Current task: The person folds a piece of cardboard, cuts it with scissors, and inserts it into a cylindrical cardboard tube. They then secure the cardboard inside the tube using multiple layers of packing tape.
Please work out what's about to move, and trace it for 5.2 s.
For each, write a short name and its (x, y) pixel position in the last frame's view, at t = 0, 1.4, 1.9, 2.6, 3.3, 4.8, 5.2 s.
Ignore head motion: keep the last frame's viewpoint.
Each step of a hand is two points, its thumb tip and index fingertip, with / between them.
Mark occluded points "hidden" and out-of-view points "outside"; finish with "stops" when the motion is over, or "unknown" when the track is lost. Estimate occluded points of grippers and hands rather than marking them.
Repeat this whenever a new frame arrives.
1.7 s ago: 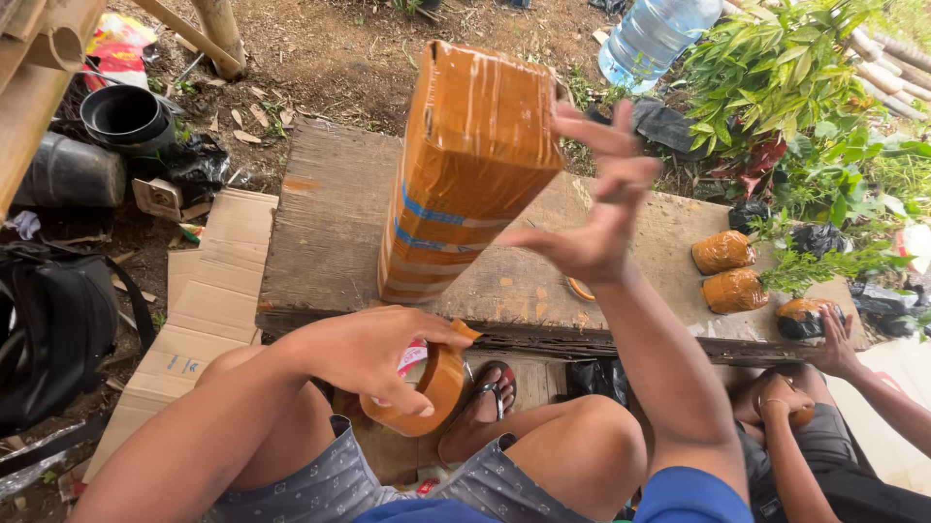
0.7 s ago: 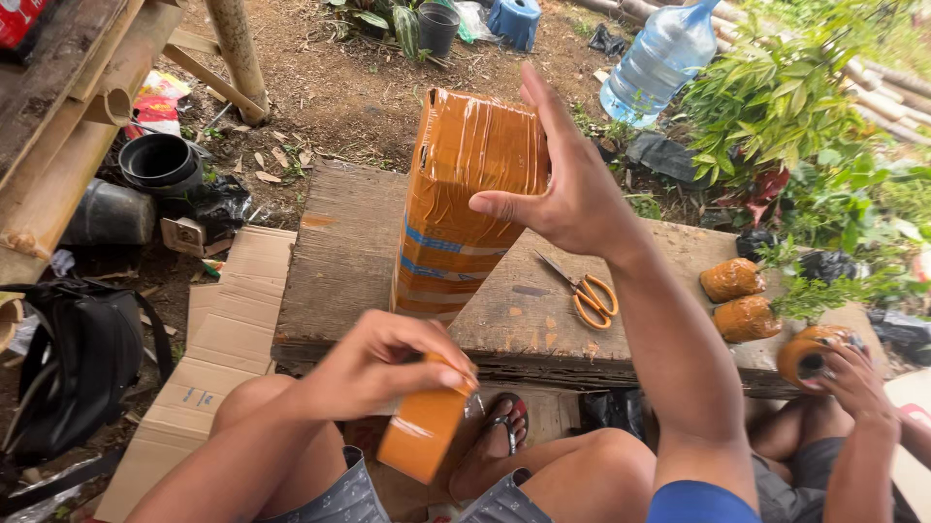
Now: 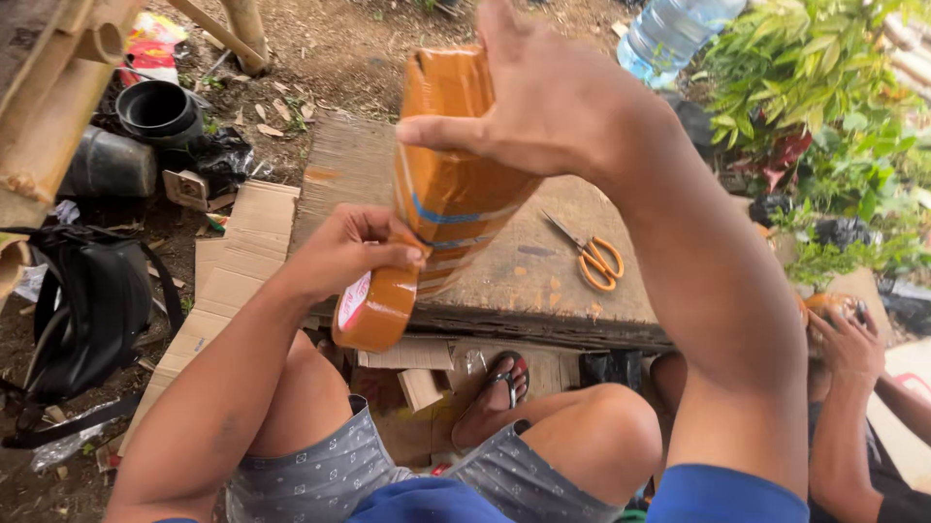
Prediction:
tall cardboard tube with orange tape: (454, 182) (556, 302) (533, 205) (449, 199) (524, 169) (491, 188) (557, 225)
roll of brown packing tape: (375, 298) (346, 231) stops
left hand: (410, 254)/(414, 251) (359, 209)/(347, 135) (538, 234)/(497, 128) (442, 190)/(440, 193) (466, 282)/(432, 140) (494, 132)/(469, 102) (556, 316)/(536, 264)
right hand: (424, 138)/outside (630, 372)/(595, 364) (557, 260)/(527, 260) (527, 219)/(480, 231) (467, 308)/(478, 235) (523, 273)/(564, 192) (496, 349)/(636, 243)

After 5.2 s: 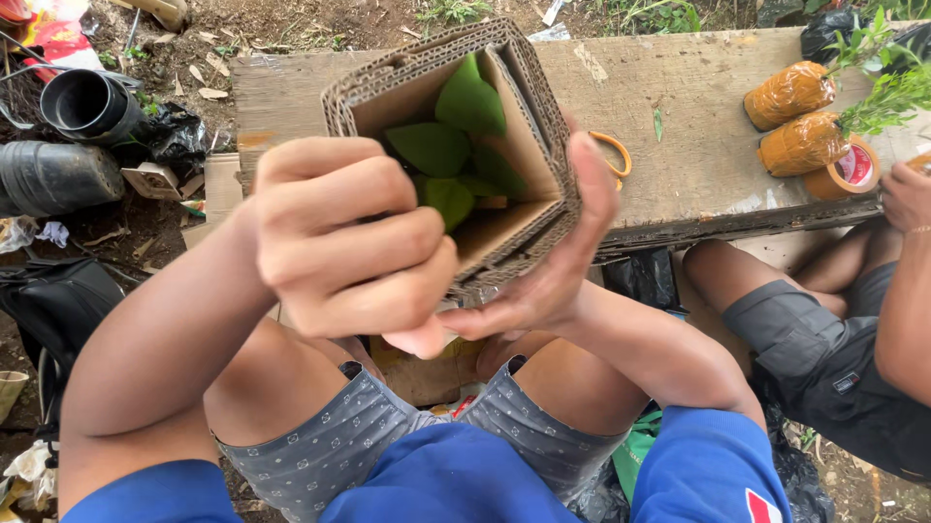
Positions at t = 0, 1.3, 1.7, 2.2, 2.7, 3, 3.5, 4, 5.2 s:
tall cardboard tube with orange tape: (451, 160) hidden (425, 122) stops
folded cardboard strip: hidden (417, 328) (446, 306) (521, 249) (482, 256) (466, 276) (455, 294) (474, 279) (468, 268)
right hand: (444, 314)/(590, 153) (454, 361)/(440, 361) (413, 365)/(396, 362) (586, 160)/(590, 132) (503, 200)/(514, 154) (506, 208)/(509, 196) (509, 228)/(514, 219) (517, 241)/(515, 191) (520, 262)/(509, 187)

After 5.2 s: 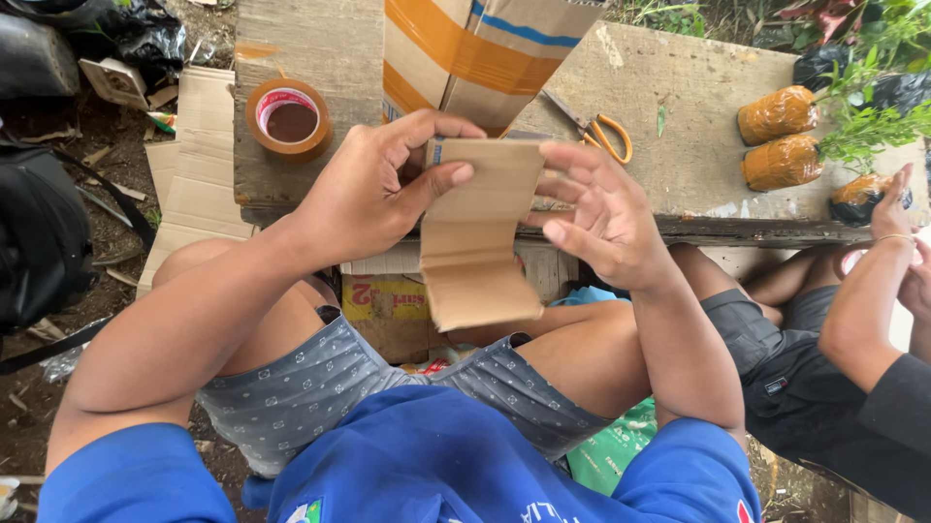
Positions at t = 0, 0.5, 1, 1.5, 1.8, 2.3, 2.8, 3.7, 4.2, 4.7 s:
folded cardboard strip: (477, 232) (508, 210) (505, 220) (483, 231) (494, 201) (488, 214) (474, 228) (471, 266) (469, 234) (516, 214)
small cardboard scrap: hidden hidden hidden hidden hidden hidden hidden hidden (508, 186) (625, 109)
left hand: (468, 173)/(475, 141) (483, 183)/(485, 141) (478, 203)/(496, 182) (466, 221)/(477, 167) (472, 211)/(470, 168) (491, 224)/(488, 207) (488, 213)/(481, 187) (476, 269)/(448, 256) (485, 234)/(457, 233) (526, 224)/(533, 208)
right hand: (535, 230)/(538, 151) (534, 198)/(525, 179) (532, 202)/(531, 166) (537, 221)/(499, 207) (517, 228)/(514, 184) (513, 200)/(513, 186) (500, 197)/(510, 193) (482, 242)/(499, 253) (495, 196)/(498, 194) (603, 117)/(594, 145)

